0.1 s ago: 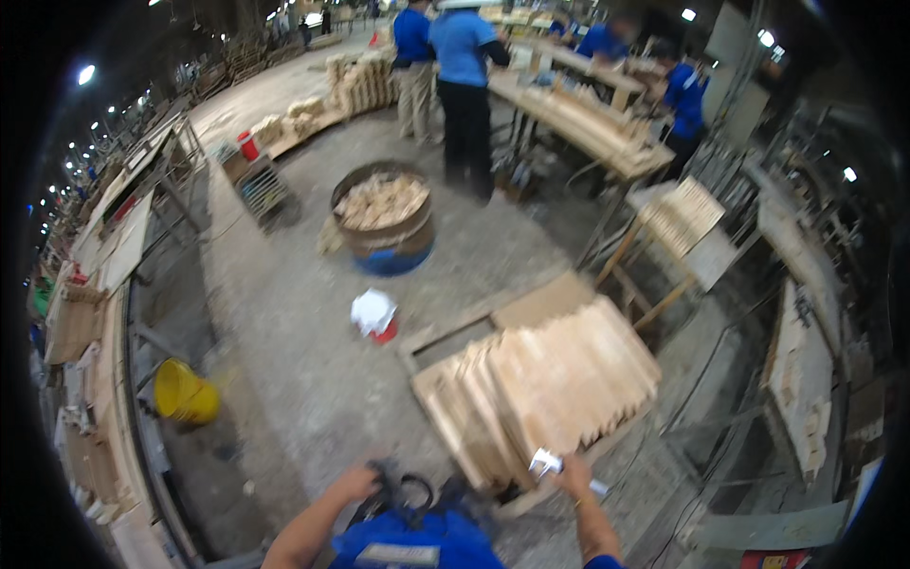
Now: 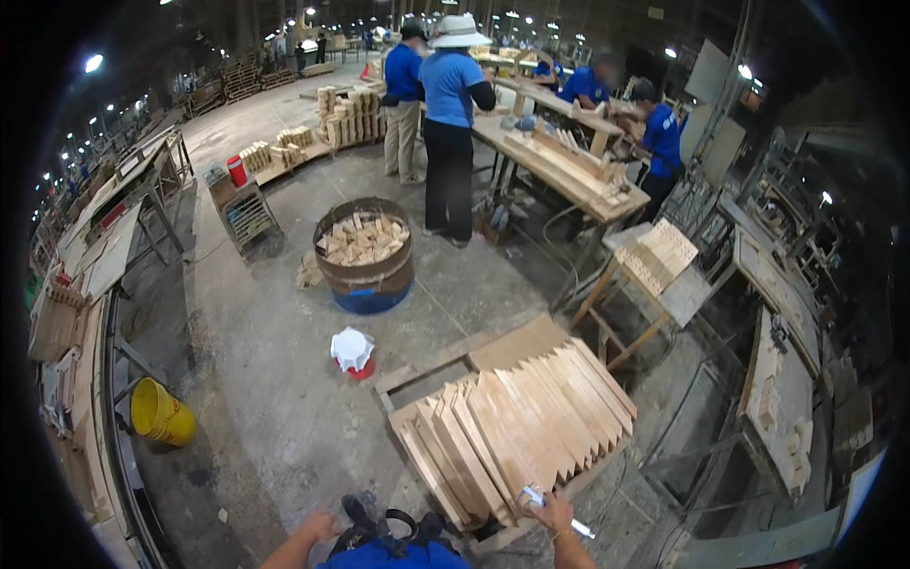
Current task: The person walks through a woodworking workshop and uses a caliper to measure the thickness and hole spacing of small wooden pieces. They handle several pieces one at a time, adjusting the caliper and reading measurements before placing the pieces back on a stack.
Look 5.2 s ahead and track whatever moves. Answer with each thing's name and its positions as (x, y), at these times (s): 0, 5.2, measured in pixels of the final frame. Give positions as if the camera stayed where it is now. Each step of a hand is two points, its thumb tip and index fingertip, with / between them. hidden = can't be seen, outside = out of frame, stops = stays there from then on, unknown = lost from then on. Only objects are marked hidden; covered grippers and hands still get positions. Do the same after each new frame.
metal vernier caliper: (555, 511) (131, 143)
left hand: (344, 530)/(340, 520) (152, 236)/(155, 243)
right hand: (525, 507)/(543, 494) (135, 133)/(131, 135)

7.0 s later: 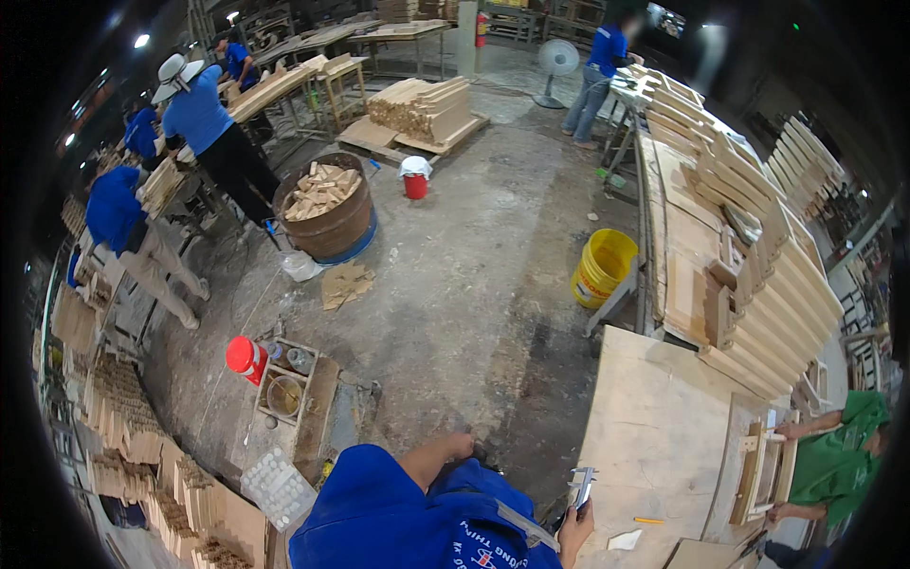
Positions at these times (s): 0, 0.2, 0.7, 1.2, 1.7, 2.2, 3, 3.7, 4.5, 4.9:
metal vernier caliper: (583, 495) (583, 506) (566, 525) outside outside (554, 565) (506, 446) (520, 291) (506, 215) (524, 142)
left hand: (473, 454)/(472, 450) (477, 464)/(476, 459) (449, 482)/(447, 473) (422, 475)/(418, 469) (431, 490)/(428, 495) (415, 464)/(412, 465) (402, 445)/(401, 448) (409, 280)/(402, 287) (407, 170)/(406, 176) (445, 123)/(444, 128)
right hand: (572, 506)/(584, 495) (575, 516)/(581, 511) (559, 530)/(569, 526) outside outside (537, 542)/(538, 542) (496, 454)/(507, 460) (515, 293)/(523, 301) (505, 210)/(506, 221) (524, 140)/(522, 146)

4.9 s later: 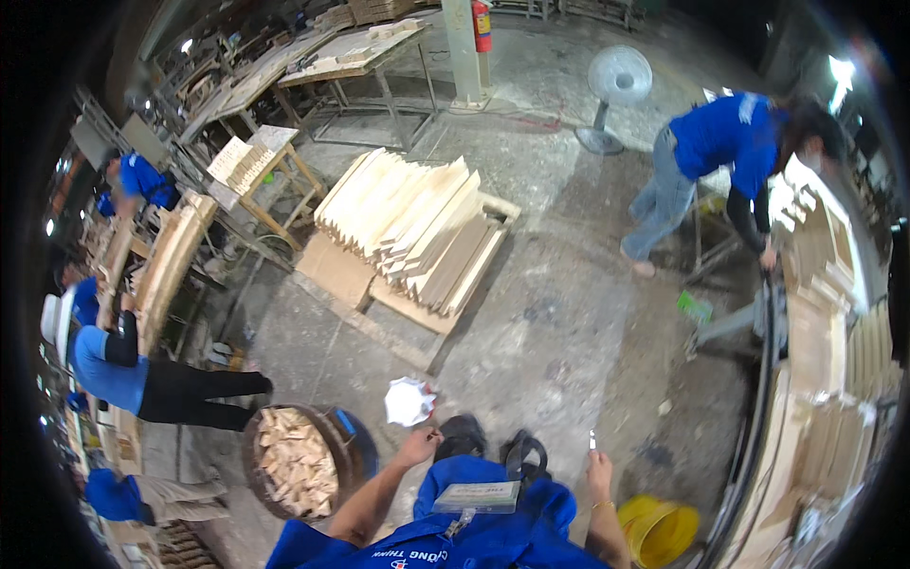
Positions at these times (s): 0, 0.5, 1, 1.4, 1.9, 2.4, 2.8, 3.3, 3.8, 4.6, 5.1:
metal vernier caliper: (593, 445) (591, 347) (581, 238) (564, 153) (540, 69) outside outside (473, 17) (453, 29) stops
curved wooden piece with end holes: hidden (434, 207) (446, 200) (453, 202) (462, 105) (421, 84) (422, 88) (432, 94) (434, 109) stops
left hand: (441, 437)/(441, 438) (459, 281)/(460, 284) (470, 196)/(466, 194) (478, 191)/(475, 190) (476, 120)/(461, 115) (444, 89)/(431, 88) (445, 96)/(431, 93) (455, 98)/(441, 91) (445, 100)/(438, 100) stops
right hand: (593, 449)/(587, 455) (588, 348)/(593, 356) (592, 240)/(595, 245) (590, 227)/(591, 233) (530, 74)/(530, 74) (466, 4)/outside (459, 8)/outside (452, 25)/(461, 12) (438, 27)/(439, 35) stops

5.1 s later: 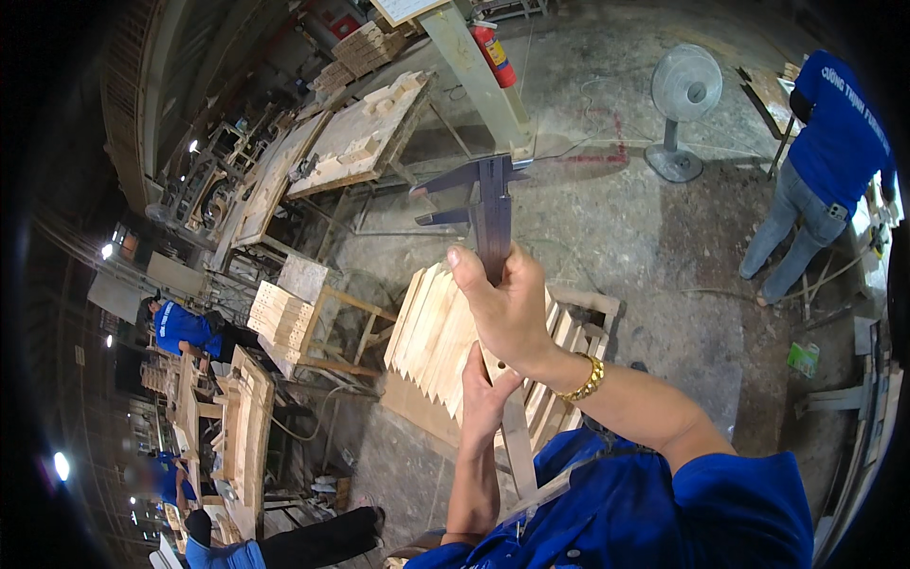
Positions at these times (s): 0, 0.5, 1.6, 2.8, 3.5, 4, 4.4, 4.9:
metal vernier caliper: (492, 236) (504, 237) (618, 362) (525, 258) (521, 254) (592, 231) (643, 349) (613, 389)
curved wooden piece with end holes: (513, 415) (517, 420) (525, 430) (518, 418) (518, 415) (513, 407) (512, 416) (516, 415)
left hand: (522, 369)/(507, 343) (531, 371)/(512, 343) (553, 402)/(520, 362) (533, 379)/(506, 338) (532, 374)/(508, 339) (531, 363)/(507, 331) (535, 391)/(505, 361) (535, 386)/(508, 356)
right hand: (454, 255)/(470, 276) (462, 256)/(480, 288) (546, 370)/(554, 337) (479, 273)/(489, 285) (481, 268)/(489, 287) (531, 259)/(531, 236) (562, 356)/(595, 325) (540, 399)/(561, 376)

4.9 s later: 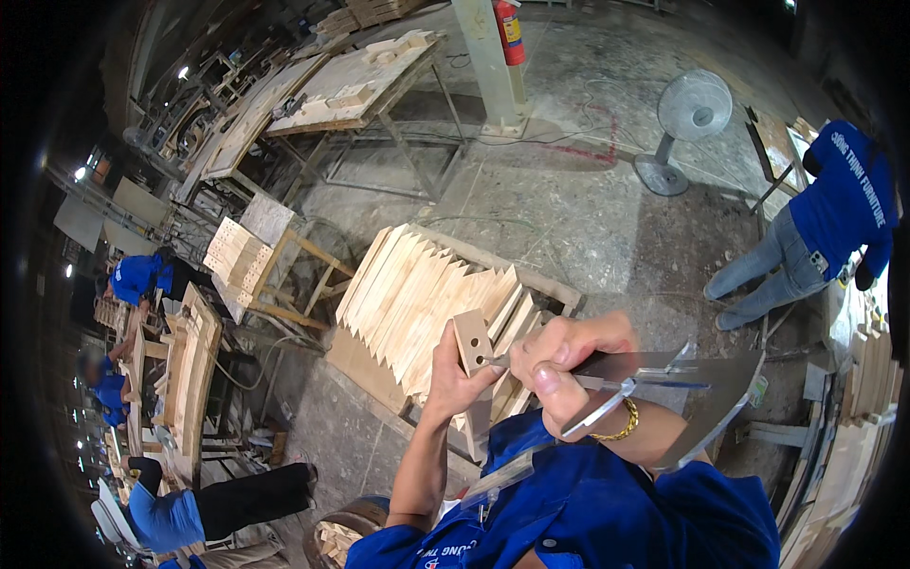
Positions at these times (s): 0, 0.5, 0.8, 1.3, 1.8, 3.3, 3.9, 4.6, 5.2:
metal vernier caliper: (611, 376) (574, 370) (564, 370) (532, 245) (517, 237) (558, 270) (561, 282) (536, 255) (530, 246)
left hand: (502, 363)/(478, 328) (498, 359)/(475, 328) (500, 355)/(479, 321) (503, 341)/(486, 301) (505, 342)/(493, 311) (506, 350)/(490, 314) (514, 351)/(498, 311) (508, 338)/(489, 301) (510, 344)/(489, 301)
right hand: (531, 376)/(560, 355) (494, 374)/(516, 347) (489, 375)/(511, 348) (479, 262)/(487, 270) (476, 252)/(483, 260) (514, 273)/(511, 253) (505, 296)/(503, 270) (491, 258)/(493, 258) (490, 254)/(494, 259)

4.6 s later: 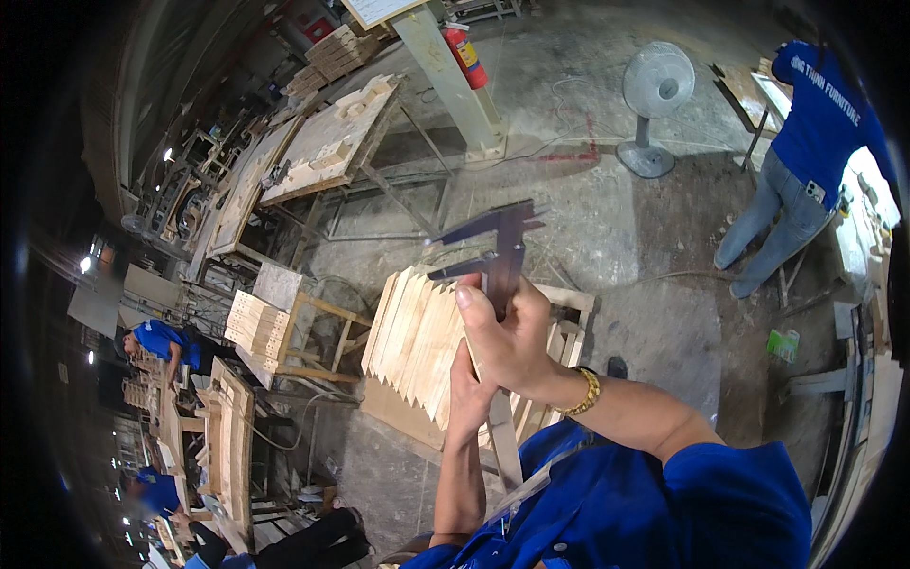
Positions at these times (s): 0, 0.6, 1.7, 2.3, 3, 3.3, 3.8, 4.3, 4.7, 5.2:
metal vernier caliper: (502, 280) (497, 272) (513, 368) (602, 285) (693, 359) (695, 357) (716, 366) (712, 384) (721, 394) (805, 416)
curved wooden piece with end holes: (499, 413) (499, 410) (456, 403) (575, 266) (479, 388) (472, 364) (472, 364) hidden hidden hidden
curved wooden piece with end holes: hidden hidden hidden hidden hidden (519, 375) (532, 377) (532, 345) (587, 366) (637, 362)
left hand: (507, 359)/(486, 327) (509, 364)/(486, 328) (469, 415)/(427, 352) (562, 361)/(530, 336) (483, 404)/(467, 401) (468, 382)/(451, 377) (545, 360)/(535, 344) (539, 339)/(527, 337) (572, 354)/(558, 330) (650, 354)/(649, 339)
right hand: (461, 292)/(464, 291) (459, 289)/(468, 292) (508, 410)/(493, 377) (582, 265)/(581, 256) (687, 377)/(699, 373) (687, 374)/(698, 373) (708, 381)/(720, 380) (702, 392)/(709, 399) (706, 399)/(712, 399) (782, 430)/(783, 419)

